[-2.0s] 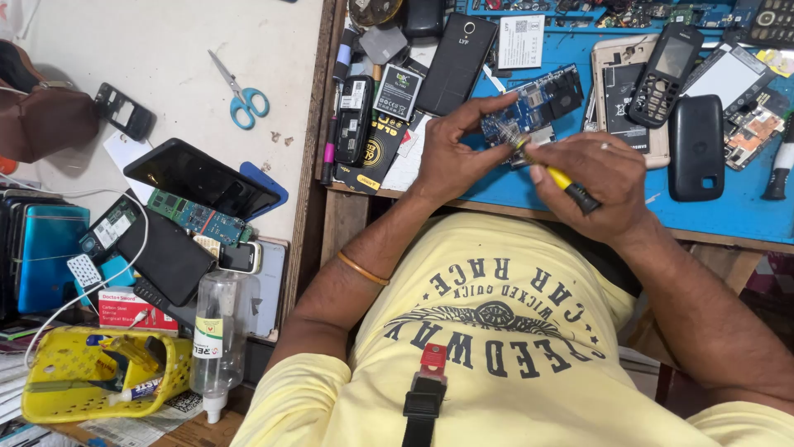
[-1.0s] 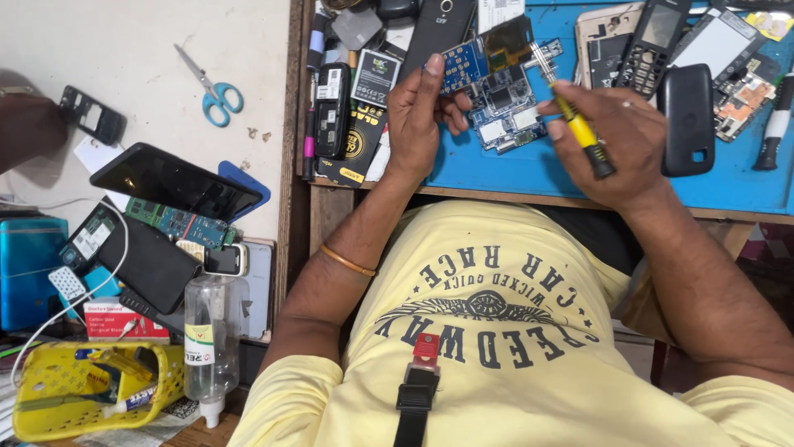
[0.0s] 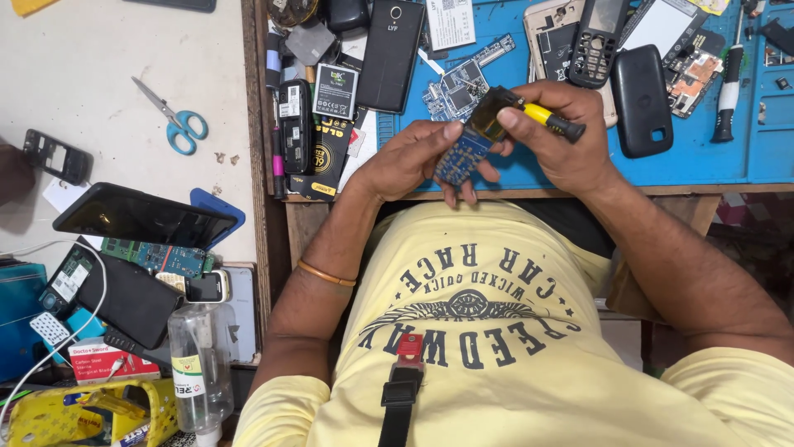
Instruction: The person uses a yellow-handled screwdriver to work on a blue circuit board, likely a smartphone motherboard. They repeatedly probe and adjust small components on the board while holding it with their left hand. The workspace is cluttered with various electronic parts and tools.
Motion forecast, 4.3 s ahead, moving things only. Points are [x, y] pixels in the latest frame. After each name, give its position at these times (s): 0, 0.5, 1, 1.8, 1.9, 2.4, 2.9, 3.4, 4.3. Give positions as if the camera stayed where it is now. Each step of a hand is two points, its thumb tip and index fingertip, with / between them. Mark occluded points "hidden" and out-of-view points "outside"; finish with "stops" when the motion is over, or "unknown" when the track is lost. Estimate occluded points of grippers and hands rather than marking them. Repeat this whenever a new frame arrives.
blue circuit board with small screen: [478, 137] [467, 139] [465, 148] [437, 85] [439, 87] [449, 94] stops
yellow and black screwdriver: [533, 112] [527, 111] [521, 116] [527, 134] [517, 130] [505, 135] stops
left hand: [451, 124]/[489, 150] [442, 136]/[484, 151] [450, 165]/[480, 154] [451, 110]/[433, 66] [451, 112]/[435, 67] [458, 121]/[446, 74] stops
right hand: [505, 113]/[499, 112] [502, 125]/[497, 111] [500, 132]/[497, 114] [517, 131]/[498, 112] [507, 132]/[493, 110] [497, 138]/[480, 115] stops

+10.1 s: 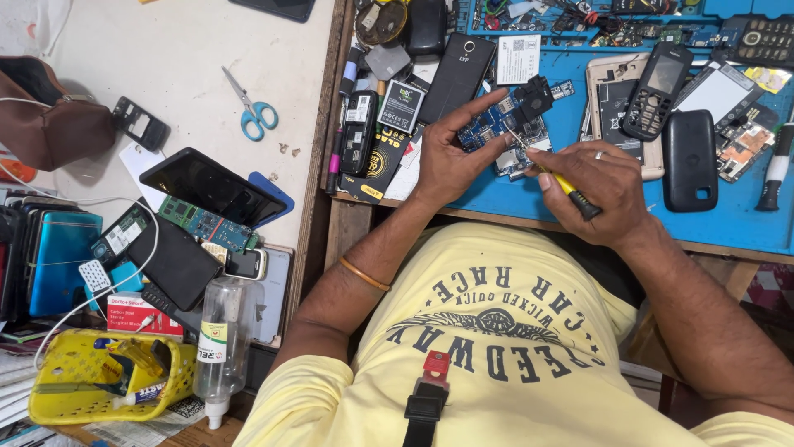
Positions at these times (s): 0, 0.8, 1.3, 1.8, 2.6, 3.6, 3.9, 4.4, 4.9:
right hand: [546, 175]/[532, 157] [545, 174]/[532, 155] [542, 176]/[529, 157] [545, 175]/[531, 157] [543, 177]/[531, 157] [548, 169]/[535, 149] [549, 169]/[537, 149] [551, 166]/[546, 137] [548, 164]/[543, 143]

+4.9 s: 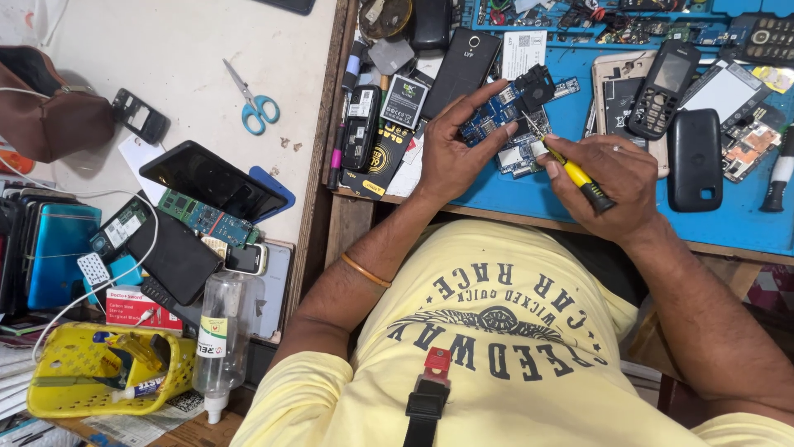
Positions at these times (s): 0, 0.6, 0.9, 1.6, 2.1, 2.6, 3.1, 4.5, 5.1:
yellow and black screwdriver: [568, 164] [566, 168] [571, 169] [574, 172] [390, 416] [440, 427] [538, 258] [563, 164] [556, 163]
right hand: [554, 160]/[549, 139] [551, 164]/[548, 147] [557, 161]/[549, 144] [559, 167]/[548, 146] [491, 342]/[489, 349] [486, 336]/[481, 354] [527, 273]/[528, 246] [545, 157]/[544, 140] [538, 160]/[536, 144]

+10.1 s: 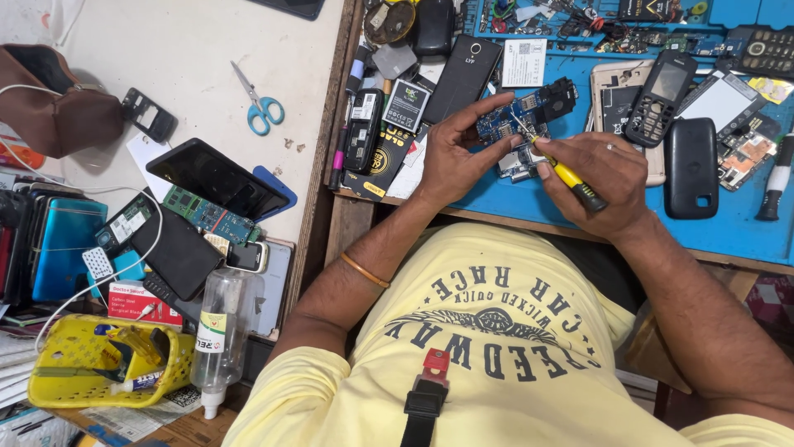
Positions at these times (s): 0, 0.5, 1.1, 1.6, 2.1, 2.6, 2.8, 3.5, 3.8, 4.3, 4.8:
yellow and black screwdriver: [558, 165] [550, 170] [539, 177] [546, 172] [547, 172] [546, 171] [543, 175] [547, 171] [551, 170] [566, 153] [561, 157]
right hand: [544, 162]/[540, 143] [535, 166]/[530, 147] [525, 176]/[519, 156] [530, 170]/[524, 150] [531, 170]/[525, 150] [531, 171]/[526, 150] [531, 174]/[525, 156] [535, 166]/[530, 146] [536, 165]/[532, 147] [547, 153]/[548, 132] [547, 155]/[547, 134]

